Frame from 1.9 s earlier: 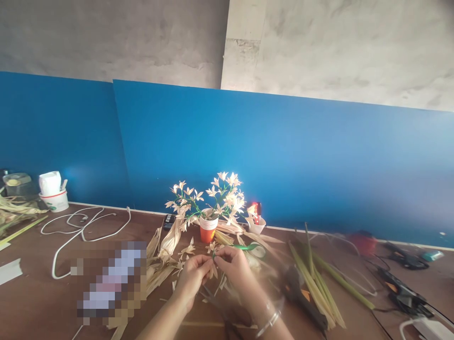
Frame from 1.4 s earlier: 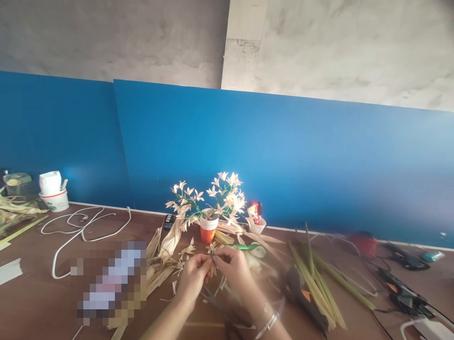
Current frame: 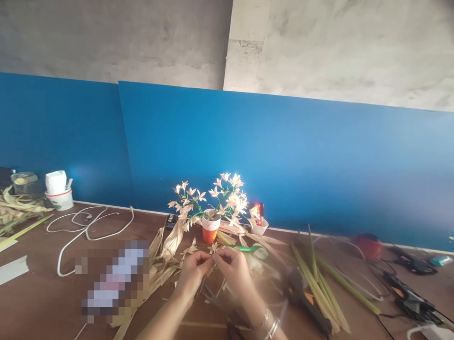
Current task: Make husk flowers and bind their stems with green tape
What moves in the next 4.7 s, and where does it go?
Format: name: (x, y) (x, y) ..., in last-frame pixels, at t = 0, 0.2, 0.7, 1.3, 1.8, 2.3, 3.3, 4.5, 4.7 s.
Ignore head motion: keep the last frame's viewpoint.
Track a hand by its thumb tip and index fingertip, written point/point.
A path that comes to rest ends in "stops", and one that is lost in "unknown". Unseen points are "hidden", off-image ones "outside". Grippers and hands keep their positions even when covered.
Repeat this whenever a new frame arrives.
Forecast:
left hand: (218, 256)/(214, 265) (218, 258)/(214, 265) (217, 262)/(220, 267) (215, 258)/(215, 265) (216, 256)/(219, 261) (215, 254)/(215, 269) (209, 259)/(217, 253) (210, 255)/(215, 255) (215, 258)/(218, 259)
right hand: (216, 257)/(213, 262) (217, 257)/(215, 263) (217, 258)/(212, 264) (217, 259)/(215, 265) (218, 257)/(221, 265) (217, 253)/(221, 260) (217, 254)/(222, 256) (218, 252)/(224, 255) unknown

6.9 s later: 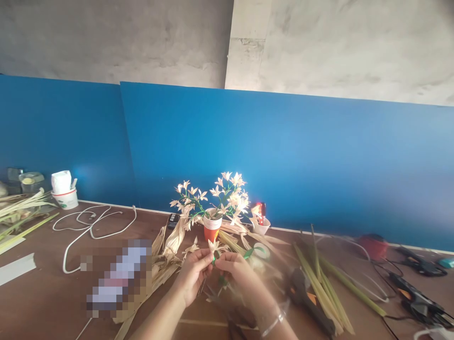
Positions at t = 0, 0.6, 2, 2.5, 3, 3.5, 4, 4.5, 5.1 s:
left hand: (216, 255)/(213, 253) (215, 259)/(212, 247) (221, 257)/(215, 259) (217, 258)/(215, 262) (218, 255)/(215, 262) (215, 257)/(215, 263) (213, 251)/(211, 256) (211, 248)/(208, 252) (222, 263)/(222, 264)
right hand: (215, 263)/(218, 270) (217, 256)/(217, 260) (215, 251)/(217, 259) (214, 252)/(215, 260) (214, 253)/(214, 260) (214, 253)/(217, 260) (213, 254)/(213, 254) (211, 255)/(213, 262) (218, 257)/(216, 257)

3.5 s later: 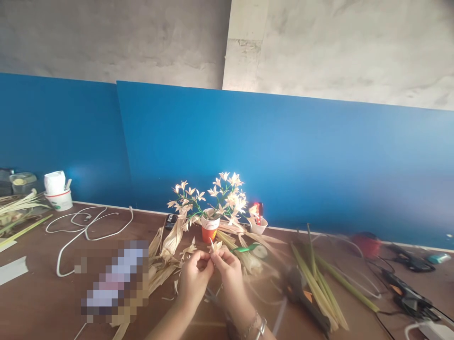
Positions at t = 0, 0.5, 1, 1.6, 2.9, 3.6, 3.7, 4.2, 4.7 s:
husk flower sprig on wire stem: (215, 248) (210, 244) (206, 244) (219, 251) (215, 249) (216, 248) (216, 248) (208, 243) (211, 242)
left hand: (213, 257)/(213, 263) (211, 251)/(209, 256) (209, 249)/(206, 253) (219, 263)/(220, 264) (218, 257)/(213, 263) (213, 259)/(214, 261) (212, 259)/(213, 263) (212, 251)/(211, 256) (213, 252)/(210, 260)

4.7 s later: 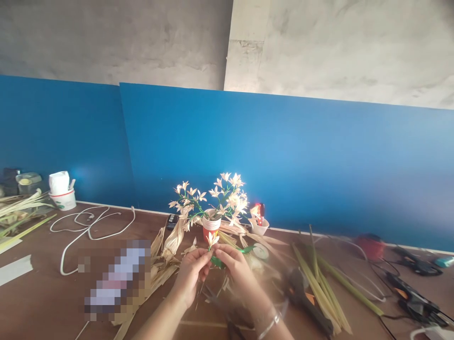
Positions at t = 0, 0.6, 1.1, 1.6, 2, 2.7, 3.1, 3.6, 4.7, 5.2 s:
husk flower sprig on wire stem: (212, 243) (219, 249) (221, 248) (221, 248) (219, 246) (215, 244) (212, 245) (215, 250) (215, 257) (224, 291)
green tape: (243, 251) (239, 249) (238, 248) (244, 255) (235, 250) (239, 250) (243, 248) (243, 253) (246, 257) (217, 302)
left hand: (214, 253)/(211, 260) (221, 263)/(217, 265) (221, 258)/(218, 256) (217, 257)/(216, 258) (214, 261)/(213, 258) (211, 253)/(211, 252) (210, 253)/(205, 251) (211, 257)/(208, 256) (210, 261)/(207, 260) (218, 282)/(216, 282)
right hand: (215, 253)/(213, 255) (216, 254)/(216, 259) (218, 253)/(215, 249) (217, 253)/(215, 252) (217, 251)/(215, 257) (211, 255)/(212, 254) (224, 243)/(218, 250) (219, 252)/(219, 259) (213, 274)/(216, 282) (226, 284)/(225, 281)

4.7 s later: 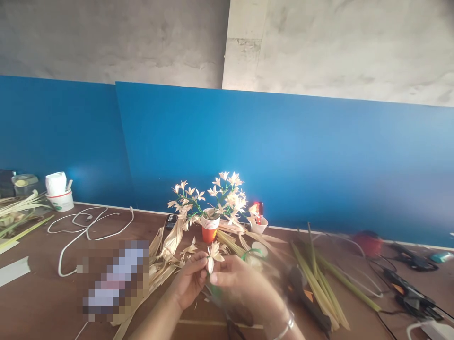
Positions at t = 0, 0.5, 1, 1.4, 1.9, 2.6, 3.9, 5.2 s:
husk flower sprig on wire stem: (214, 256) (223, 290) (225, 288) (215, 253) (220, 247) (219, 245) (214, 250) (210, 260)
green tape: (245, 256) (216, 301) (218, 302) (223, 285) (223, 280) (243, 263) (213, 264) (212, 268)
left hand: (209, 260)/(206, 260) (217, 281)/(215, 281) (219, 283)/(216, 283) (212, 257)/(208, 259) (219, 258)/(217, 254) (212, 258)/(214, 256) (215, 255)/(212, 256) (217, 262)/(212, 267)
right hand: (212, 273)/(214, 281) (225, 282)/(224, 280) (220, 270)/(223, 274) (217, 257)/(218, 258) (218, 249)/(220, 256) (216, 250)/(215, 255) (219, 254)/(215, 260) (218, 267)/(212, 272)

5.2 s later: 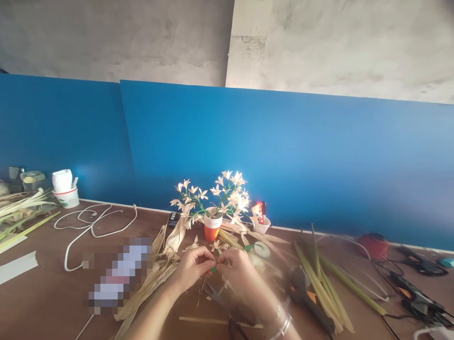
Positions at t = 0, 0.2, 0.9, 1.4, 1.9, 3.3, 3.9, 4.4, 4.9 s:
green tape: (214, 267) (222, 257) (220, 250) (230, 241) (247, 250) (222, 261) stops
left hand: (220, 261)/(215, 266) (221, 265)/(217, 267) (214, 251)/(214, 250) (215, 253)/(217, 260) (219, 254)/(217, 263) (220, 262)/(220, 262) (221, 263)/(221, 262) (220, 258)/(219, 261) (218, 257)/(218, 261)
right hand: (220, 266)/(214, 270) (219, 269)/(215, 273) (222, 262)/(219, 269) (218, 258)/(217, 267) (223, 263)/(213, 263) (218, 251)/(218, 261) (218, 249)/(218, 259) (218, 250)/(218, 256) (223, 254)/(221, 258)

